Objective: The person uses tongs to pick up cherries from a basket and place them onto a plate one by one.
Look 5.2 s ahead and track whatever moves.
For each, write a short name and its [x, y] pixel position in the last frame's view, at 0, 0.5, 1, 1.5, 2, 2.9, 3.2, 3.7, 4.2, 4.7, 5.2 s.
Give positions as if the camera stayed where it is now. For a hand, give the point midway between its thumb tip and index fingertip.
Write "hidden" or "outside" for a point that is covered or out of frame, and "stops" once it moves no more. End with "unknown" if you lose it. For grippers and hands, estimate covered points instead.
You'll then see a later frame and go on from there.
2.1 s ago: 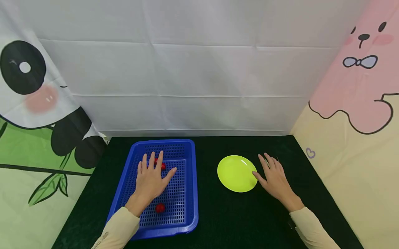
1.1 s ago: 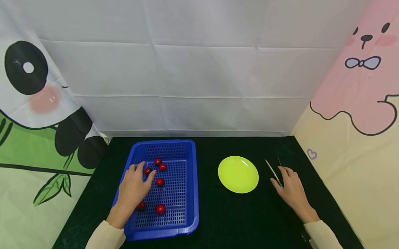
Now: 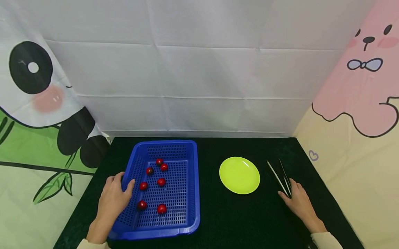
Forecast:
metal tongs: [282, 180] [282, 180] [282, 178] [281, 175] [278, 170] [265, 165] [261, 164] [253, 162] [242, 158] [227, 156] [213, 157]
left hand: [123, 177] [118, 182] [118, 185] stops
right hand: [278, 185] [277, 184] [276, 182] [278, 178] [274, 173] [261, 170] [257, 168] [249, 166] [239, 163] [226, 161] [213, 163]

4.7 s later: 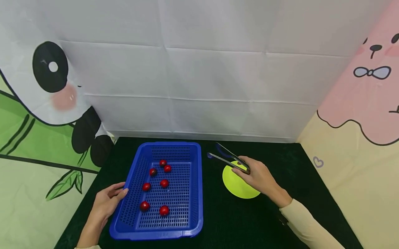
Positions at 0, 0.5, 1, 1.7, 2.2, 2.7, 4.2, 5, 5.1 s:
metal tongs: [231, 160] [218, 161] [207, 166] [196, 177] [187, 185] [182, 195] [180, 201] [186, 190] [188, 189]
red cherry tomato: [165, 211] [165, 211] [165, 211] [165, 211] [165, 211] [165, 211] [166, 206] [171, 193] [172, 191]
right hand: [230, 164] [216, 166] [206, 169] [193, 177] [184, 186] [179, 195] [176, 200] [184, 191] [186, 190]

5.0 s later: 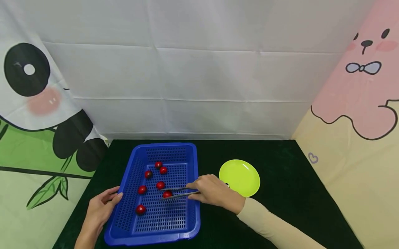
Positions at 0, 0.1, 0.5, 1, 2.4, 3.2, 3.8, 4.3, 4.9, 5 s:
metal tongs: [183, 192] [185, 190] [190, 187] [199, 181] [234, 170] [243, 177] [244, 182] [244, 182] [244, 178] [244, 177]
red cherry tomato: [168, 195] [169, 193] [173, 189] [181, 181] [216, 162] [228, 170] [231, 175] [230, 176] stops
right hand: [181, 192] [183, 192] [189, 188] [199, 183] [231, 174] [240, 181] [242, 186] [242, 186] [243, 182] [242, 181]

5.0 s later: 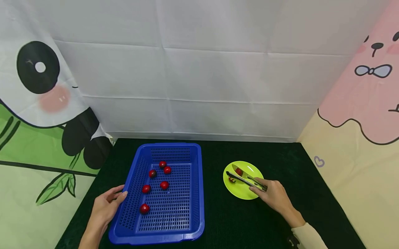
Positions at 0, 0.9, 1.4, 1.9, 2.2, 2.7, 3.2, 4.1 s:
metal tongs: [248, 179] [242, 170] [234, 167] [225, 164] [220, 162] [209, 163] [199, 165] [187, 171]
right hand: [246, 183] [239, 174] [232, 170] [224, 167] [218, 166] [207, 167] [198, 168] [185, 172]

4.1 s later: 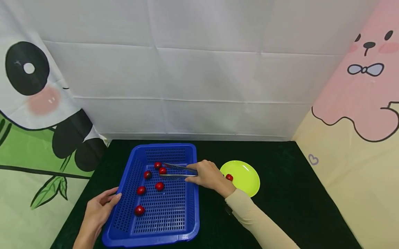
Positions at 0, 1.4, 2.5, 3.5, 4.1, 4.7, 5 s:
metal tongs: [182, 172] [176, 183] [176, 182] [182, 173] [194, 172] [209, 174] [216, 175]
red cherry tomato: [160, 186] [160, 186] [160, 184] [168, 171] [176, 167] [190, 167] [197, 166]
right hand: [180, 173] [170, 183] [171, 183] [182, 175] [193, 174] [206, 177] [213, 179]

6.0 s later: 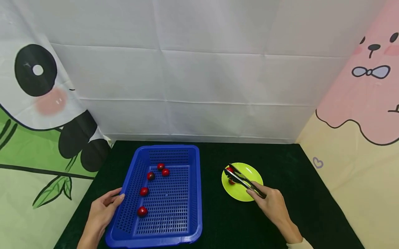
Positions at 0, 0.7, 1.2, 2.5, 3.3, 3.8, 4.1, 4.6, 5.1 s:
metal tongs: [246, 183] [253, 191] [253, 194] [255, 189] [246, 179] [239, 174] [234, 171] [224, 168] [215, 166]
red cherry tomato: [230, 171] [238, 182] [238, 185] [237, 188] [237, 188] [237, 188] [237, 188] [237, 188] hidden
right hand: [243, 186] [250, 195] [250, 197] [251, 192] [244, 183] [237, 178] [232, 175] [222, 172] [212, 169]

